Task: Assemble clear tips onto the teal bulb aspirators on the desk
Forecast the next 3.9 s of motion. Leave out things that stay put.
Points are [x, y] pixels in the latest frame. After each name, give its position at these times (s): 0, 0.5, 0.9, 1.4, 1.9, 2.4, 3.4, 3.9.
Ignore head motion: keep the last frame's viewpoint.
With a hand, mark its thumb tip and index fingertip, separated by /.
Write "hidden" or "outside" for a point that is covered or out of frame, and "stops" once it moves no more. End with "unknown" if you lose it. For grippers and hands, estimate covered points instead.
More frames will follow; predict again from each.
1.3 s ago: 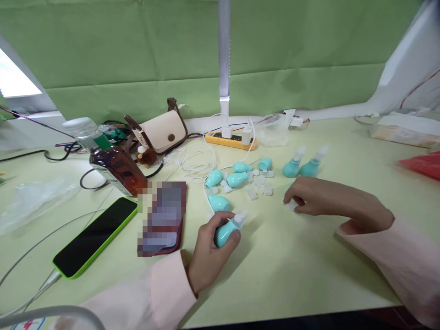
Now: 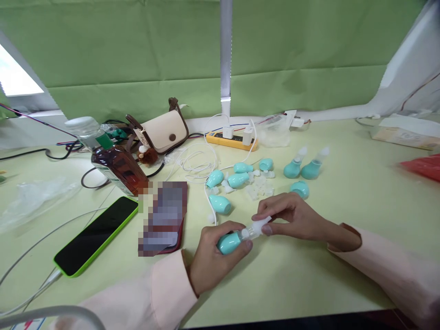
teal bulb aspirator with clear collar: [229, 243] [228, 242] [229, 243] [228, 239] [266, 218] [255, 224] [306, 214] hidden
translucent cone tip: [260, 225] [254, 225] [253, 227] [251, 223] [281, 193] [272, 201] [318, 181] hidden
left hand: [251, 242]/[249, 237] [248, 238]/[248, 235] [248, 238]/[247, 237] [248, 236]/[245, 234] [247, 239]/[247, 224] [242, 235]/[247, 225] [234, 225]/[226, 247] [240, 234]/[216, 253]
right hand: [265, 233]/[252, 223] [256, 229]/[249, 227] [255, 230]/[253, 234] [253, 224]/[249, 226] [275, 184]/[278, 193] [274, 196]/[266, 197] [308, 172]/[322, 175] unknown

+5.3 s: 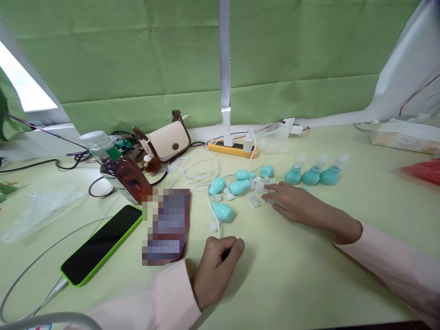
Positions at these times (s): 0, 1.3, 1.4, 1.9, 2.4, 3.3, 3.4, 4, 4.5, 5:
clear plastic connector tube: [265, 192] [249, 247] [252, 250] [242, 241] [243, 233] stops
small white valve cap: hidden hidden hidden hidden [261, 196] [250, 232] stops
left hand: [242, 239]/[225, 261] [255, 254]/[250, 249] [257, 257]/[252, 249] [252, 250]/[250, 233] [253, 241]/[244, 226] [249, 231]/[240, 222] [249, 230]/[239, 223] [249, 231]/[240, 226] stops
right hand: [276, 204]/[264, 199] [265, 210]/[259, 206] [267, 200]/[261, 199] [265, 196]/[257, 197] [266, 198]/[259, 198] [253, 234]/[249, 229] [254, 235]/[248, 230] [259, 234]/[253, 233] [267, 243]/[253, 238] [269, 253]/[254, 245]

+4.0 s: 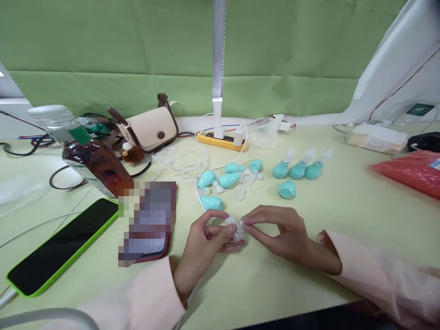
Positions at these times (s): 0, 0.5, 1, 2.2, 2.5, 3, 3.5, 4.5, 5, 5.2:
teal bulb: [287, 190] [287, 190] [287, 190] [287, 190] [287, 190] [287, 190] [287, 190] [285, 183] [257, 224] [263, 232]
small white valve cap: [241, 223] [240, 226] [239, 225] [235, 236] hidden hidden hidden hidden hidden [227, 232]
left hand: [239, 225]/[229, 220] [237, 224]/[229, 220] [235, 224]/[226, 220] [237, 227]/[222, 226] [235, 225]/[225, 218] [229, 221]/[229, 211] [239, 232]/[238, 215] [240, 234]/[236, 212] [235, 227]/[235, 227] [235, 234]/[226, 240]
right hand: [248, 227]/[243, 226] [256, 236]/[243, 232] [257, 246]/[243, 239] [251, 255]/[237, 247] [246, 247]/[238, 244] [241, 236]/[238, 225] [240, 245]/[236, 223] [290, 192]/[279, 184] [261, 239]/[253, 216] [253, 248]/[257, 227]

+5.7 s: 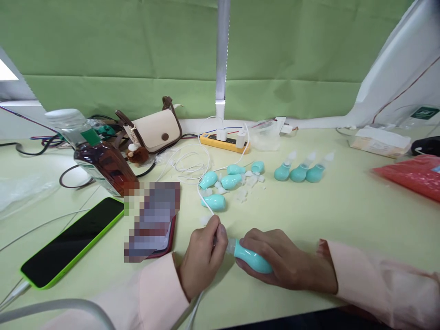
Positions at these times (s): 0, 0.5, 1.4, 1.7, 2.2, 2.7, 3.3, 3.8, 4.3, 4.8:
teal bulb: [253, 258] [251, 250] [246, 243] [249, 234] [234, 237] [234, 243] [234, 242] [234, 241] [240, 255] [240, 261]
clear plastic connector tube: [229, 245] [228, 244] [224, 226] [223, 220] [233, 223] [246, 239] [246, 239] [243, 235] [253, 254] [253, 255]
left hand: [223, 227]/[219, 244] [222, 225]/[219, 241] [222, 227]/[223, 242] [235, 231]/[227, 213] [237, 236]/[232, 229] [240, 249]/[244, 238] [240, 250]/[243, 236] [242, 246]/[244, 234] [247, 263]/[252, 246] [250, 267]/[251, 252]
right hand: [245, 262]/[240, 246] [240, 260]/[237, 243] [233, 247]/[231, 234] [244, 251]/[244, 224] [250, 210]/[247, 189] [251, 198]/[242, 190] [259, 187]/[253, 182] [244, 197]/[237, 188] [226, 213]/[216, 208] [207, 226]/[203, 223]

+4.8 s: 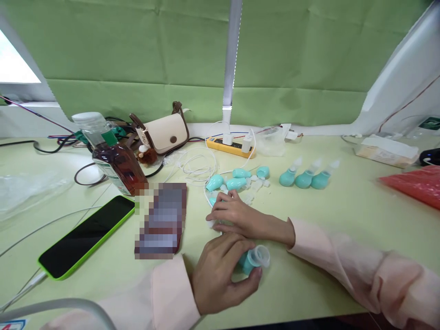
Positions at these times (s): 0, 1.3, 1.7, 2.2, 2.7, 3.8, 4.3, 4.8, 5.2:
teal bulb: [247, 262] [226, 243] [224, 240] [224, 243] [224, 243] [307, 192] [304, 186] stops
clear plastic connector tube: [260, 257] [240, 232] [237, 229] [236, 230] [237, 231] [311, 180] stops
translucent cone tip: [211, 223] [250, 222] [244, 219] [244, 220] [244, 222] [314, 172] stops
clear plastic connector tube: [249, 199] [249, 199] [249, 199] [249, 199] [249, 199] [249, 199] [249, 199] [250, 197] [240, 211]
left hand: [257, 269]/[258, 254] [247, 239]/[243, 233] [241, 236]/[240, 233] [241, 233]/[241, 235] [242, 237]/[240, 236] [233, 233]/[245, 241] [233, 232]/[245, 241] [235, 234]/[245, 243] [236, 232]/[238, 216]
right hand: [214, 227]/[210, 224] [260, 224]/[251, 218] [256, 224]/[250, 214] [255, 224]/[247, 215] [254, 226]/[245, 215] [314, 171]/[317, 172] [313, 161]/[314, 153] [255, 196]/[251, 191] [246, 216]/[241, 210]

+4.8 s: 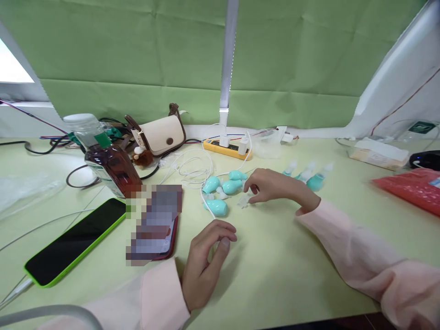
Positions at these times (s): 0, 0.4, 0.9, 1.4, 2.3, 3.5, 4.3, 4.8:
clear plastic connector tube: [245, 200] [235, 214] [237, 244] [233, 236] [236, 234] [237, 235] [237, 236] [238, 238]
small white valve cap: hidden hidden [256, 200] [250, 211] [244, 233] [243, 235] [242, 237] [244, 239]
left hand: [229, 238]/[239, 247] [231, 235]/[232, 219] [241, 249]/[237, 246] [240, 244]/[237, 233] [240, 241]/[238, 226] [241, 240]/[240, 224] [243, 246]/[244, 225] [243, 249]/[239, 220]
right hand: [251, 199]/[246, 194] [241, 219]/[236, 213] [259, 205]/[254, 203] [254, 212]/[251, 213] [248, 238]/[243, 232] [248, 239]/[242, 234] [246, 244]/[240, 234] [246, 248]/[238, 236]

